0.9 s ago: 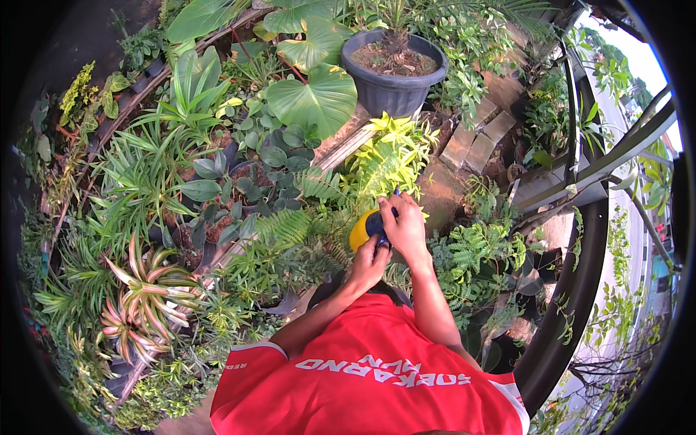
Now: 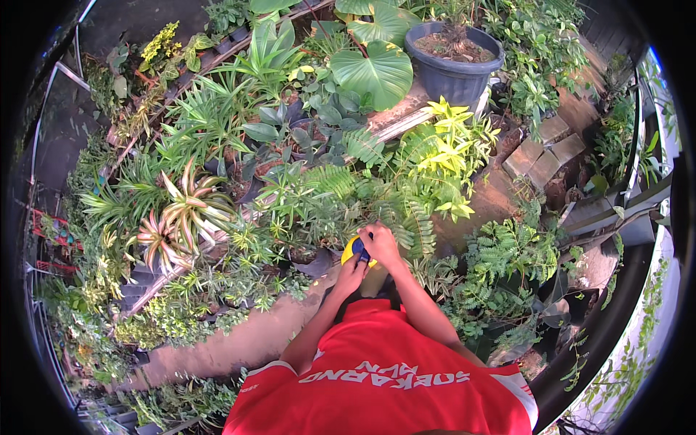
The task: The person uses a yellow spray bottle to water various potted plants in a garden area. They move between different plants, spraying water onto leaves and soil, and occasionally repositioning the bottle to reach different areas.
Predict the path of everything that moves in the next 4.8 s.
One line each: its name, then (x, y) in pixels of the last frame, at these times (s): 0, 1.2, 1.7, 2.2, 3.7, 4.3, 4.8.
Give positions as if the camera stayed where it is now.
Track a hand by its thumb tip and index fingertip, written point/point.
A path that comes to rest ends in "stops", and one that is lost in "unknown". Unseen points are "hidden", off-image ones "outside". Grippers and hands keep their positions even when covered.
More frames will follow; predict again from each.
yellow spray bottle with blue top: (358, 252) (328, 241) (328, 230) (332, 239) (341, 242) (349, 247) (326, 230)
left hand: (364, 258)/(368, 263) (344, 244)/(347, 247) (342, 241)/(344, 245) (341, 244)/(344, 250) (349, 248)/(353, 253) (352, 248)/(357, 252) (341, 245)/(345, 250)
right hand: (359, 230)/(366, 236) (340, 208)/(345, 214) (334, 204)/(343, 214) (333, 208)/(339, 215) (340, 214)/(347, 220) (347, 215)/(354, 220) (328, 213)/(336, 218)

